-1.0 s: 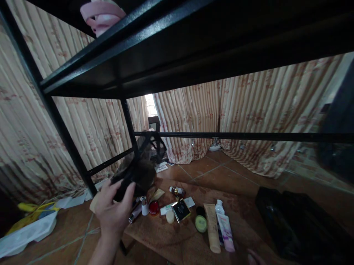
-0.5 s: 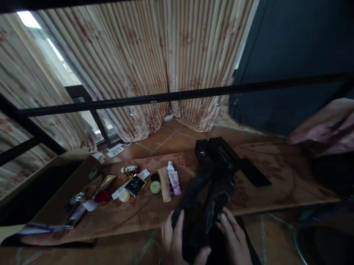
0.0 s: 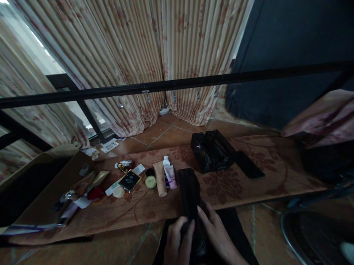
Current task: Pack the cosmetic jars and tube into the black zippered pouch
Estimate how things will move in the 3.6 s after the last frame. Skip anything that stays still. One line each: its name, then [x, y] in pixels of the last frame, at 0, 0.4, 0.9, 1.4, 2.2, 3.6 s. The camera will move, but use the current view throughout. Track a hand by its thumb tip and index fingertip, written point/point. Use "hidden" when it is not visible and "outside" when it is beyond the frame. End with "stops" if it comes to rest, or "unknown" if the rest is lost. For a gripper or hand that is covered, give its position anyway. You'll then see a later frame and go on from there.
black mesh zippered pouch: [191, 206] [197, 204] [197, 203] [201, 204] [202, 201] [199, 199]
right hand: [199, 207]/[196, 197] [201, 208]/[203, 189] [214, 205]/[211, 191] [225, 205]/[226, 184] [226, 205]/[216, 192] [217, 203]/[210, 192]

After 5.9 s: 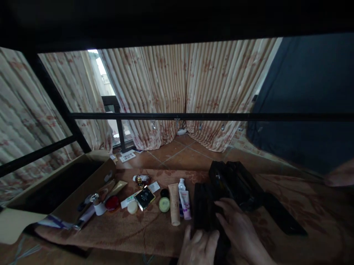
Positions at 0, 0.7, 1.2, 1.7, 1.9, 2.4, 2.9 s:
black mesh zippered pouch: [209, 213] [210, 217] [211, 220] [213, 218] stops

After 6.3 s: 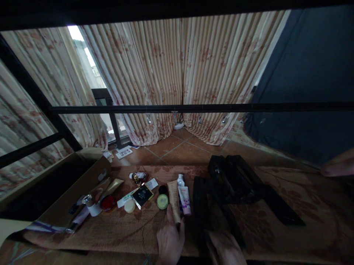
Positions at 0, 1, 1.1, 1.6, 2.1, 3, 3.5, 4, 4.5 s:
black mesh zippered pouch: [215, 212] [215, 213] [216, 214] [215, 214] [215, 214] [220, 222] [212, 212] stops
right hand: [213, 243]/[202, 235] [211, 243]/[200, 225] [211, 243]/[199, 225] [213, 245]/[200, 226] [213, 244]/[199, 226] [229, 258]/[212, 244] [216, 244]/[200, 232] stops

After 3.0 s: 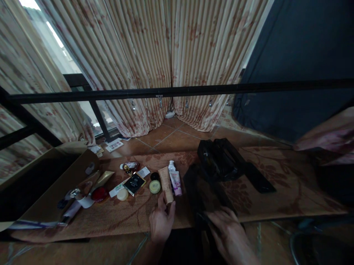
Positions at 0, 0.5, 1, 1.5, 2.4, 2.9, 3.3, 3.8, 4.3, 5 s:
black mesh zippered pouch: [206, 197] [199, 191] stops
right hand: [213, 225]/[199, 216] [202, 216]/[189, 208] stops

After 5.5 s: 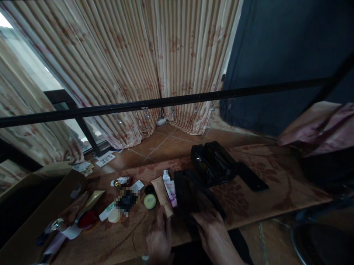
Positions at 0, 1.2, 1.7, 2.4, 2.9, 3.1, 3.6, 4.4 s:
beige cosmetic tube: [163, 197] [164, 196] [166, 195] [163, 195] [162, 195] [161, 196] [164, 181] [164, 181]
left hand: [166, 218]/[162, 207] [167, 219]/[162, 208] [167, 218]/[161, 207] [167, 219]/[162, 207] [168, 220]/[163, 208] [168, 221]/[164, 208] [156, 203]/[146, 194] [144, 204]/[145, 199]

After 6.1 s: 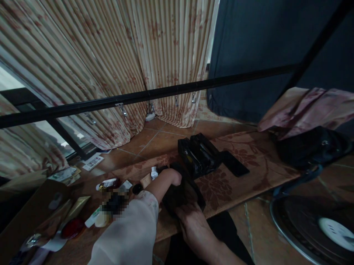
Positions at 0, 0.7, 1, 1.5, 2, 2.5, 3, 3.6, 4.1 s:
small black jar: [137, 189] [137, 189] [137, 189] [137, 189] [138, 191] [137, 195] [138, 197] stops
right hand: [181, 219]/[173, 218] [183, 218]/[172, 212] [180, 219]/[172, 204] [205, 201]/[202, 194] [206, 197]/[203, 194] [204, 189]/[201, 187] stops

